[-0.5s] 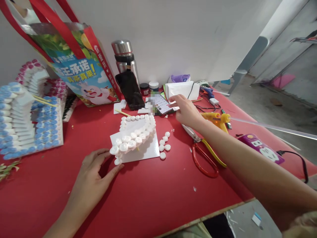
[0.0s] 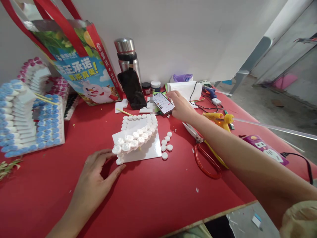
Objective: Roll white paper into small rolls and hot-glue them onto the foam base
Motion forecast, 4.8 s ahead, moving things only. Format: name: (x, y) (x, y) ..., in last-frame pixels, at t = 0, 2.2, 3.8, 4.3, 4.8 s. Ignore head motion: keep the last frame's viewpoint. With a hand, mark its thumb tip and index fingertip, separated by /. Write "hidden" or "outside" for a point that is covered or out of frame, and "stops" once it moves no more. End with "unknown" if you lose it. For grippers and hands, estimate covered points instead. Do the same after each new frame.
yellow hot glue gun: (220, 119) (216, 119) (175, 100) (211, 123) (203, 140)
small white paper roll: hidden (158, 170) (171, 162) (166, 152) (162, 147)
left hand: (122, 164)/(115, 156) (158, 173)/(158, 170) (172, 156)/(175, 161) (166, 152)/(167, 149) (162, 148)/(163, 144)
right hand: (175, 111)/(165, 97) (207, 126)/(210, 130) (173, 108)/(174, 105) (197, 127)/(196, 132) (190, 147)/(189, 157)

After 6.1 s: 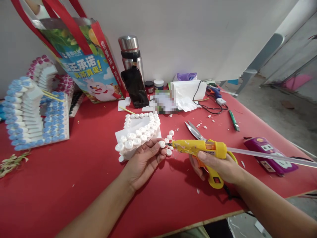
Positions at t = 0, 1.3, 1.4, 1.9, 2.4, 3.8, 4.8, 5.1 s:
yellow hot glue gun: (204, 150) (205, 149) (205, 150) (205, 150) (205, 149) (216, 139) (215, 140) (214, 140)
small white paper roll: (162, 144) (164, 144) (164, 144) (163, 143) (165, 146) (134, 166) (129, 158) (129, 158)
left hand: (160, 145)/(161, 141) (162, 146)/(162, 141) (163, 146)/(162, 141) (162, 145)/(162, 141) (164, 147)/(165, 142) (133, 171)/(134, 164) (130, 160)/(127, 159) (130, 160)/(128, 156)
right hand: (197, 154)/(199, 171) (195, 153)/(202, 171) (195, 154)/(201, 170) (194, 155)/(203, 173) (196, 154)/(202, 171) (215, 138)/(208, 156) (213, 138)/(208, 156) (211, 138)/(207, 154)

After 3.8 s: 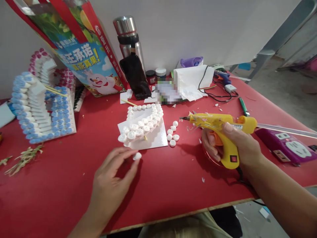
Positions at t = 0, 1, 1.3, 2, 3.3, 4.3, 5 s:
small white paper roll: (137, 156) (133, 149) stops
left hand: (137, 160)/(138, 155) (134, 151)/(131, 150) (134, 151)/(132, 147) (130, 153)/(135, 147) (131, 152)/(136, 146) (172, 150)/(177, 144) (170, 144)/(171, 138)
right hand: (223, 126)/(215, 145) (220, 126)/(215, 145) (219, 126)/(213, 144) (219, 127)/(214, 145) (219, 127)/(214, 144) (218, 125)/(208, 142) (219, 132)/(202, 146)

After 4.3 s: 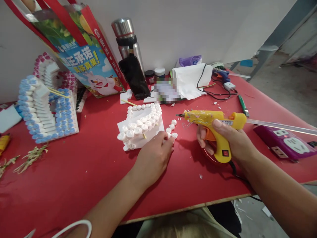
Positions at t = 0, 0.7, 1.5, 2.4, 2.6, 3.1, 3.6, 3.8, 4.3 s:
yellow hot glue gun: (217, 124) (214, 128) (208, 138) (206, 138) (206, 139) (209, 135) (213, 129) stops
small white paper roll: (171, 140) (168, 139) (163, 136) (163, 135) (163, 135) (166, 140) (149, 150) (144, 150) (136, 145)
left hand: (170, 147)/(175, 141) (167, 141)/(168, 136) (164, 139)/(163, 133) (163, 138)/(162, 133) (163, 138)/(162, 133) (166, 142)/(166, 137) (149, 153)/(153, 148) (144, 153)/(146, 147) (137, 148)/(139, 143)
right hand: (213, 122)/(204, 139) (213, 129)/(198, 142) (202, 140)/(205, 158) (199, 142)/(206, 159) (200, 142)/(207, 159) (204, 137)/(205, 155) (208, 128)/(205, 148) stops

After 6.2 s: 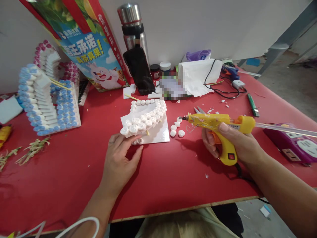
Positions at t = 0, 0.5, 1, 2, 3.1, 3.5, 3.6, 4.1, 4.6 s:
yellow hot glue gun: (222, 126) (224, 125) (225, 124) (225, 124) (220, 131) stops
small white paper roll: (173, 133) (173, 133) (173, 133) (175, 133) (173, 128) stops
left hand: (139, 145)/(142, 137) (139, 147)/(142, 138) (157, 156)/(163, 148) (177, 141)/(184, 139) (173, 130)/(172, 124) (173, 130)/(173, 124) (173, 130)/(173, 124) (171, 129)/(169, 123) (172, 130)/(169, 123)
right hand: (218, 125)/(213, 144) (219, 124)/(213, 143) (221, 122)/(214, 141) (219, 121)/(212, 141) (214, 131)/(213, 151) (211, 133)/(215, 154) stops

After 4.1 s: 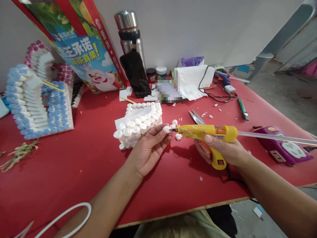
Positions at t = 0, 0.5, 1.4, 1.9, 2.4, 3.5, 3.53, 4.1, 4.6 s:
yellow hot glue gun: (211, 136) (211, 135) (217, 131) (220, 127) stops
small white paper roll: (167, 129) (167, 129) (175, 137) (153, 150) (143, 145) (141, 144) (141, 144) (141, 144) hidden
left hand: (167, 132)/(164, 126) (167, 133)/(165, 126) (176, 139)/(174, 134) (151, 154)/(154, 147) (141, 149)/(142, 144) (141, 147)/(142, 144) (141, 147)/(143, 144) (141, 149)/(142, 142) (142, 154)/(145, 145)
right hand: (203, 137)/(209, 157) (204, 136)/(209, 156) (214, 128)/(207, 148) (219, 123)/(211, 144) (220, 123)/(211, 144) (217, 124)/(210, 145) (217, 124)/(210, 145) (217, 123)/(209, 144) (216, 122)/(208, 143)

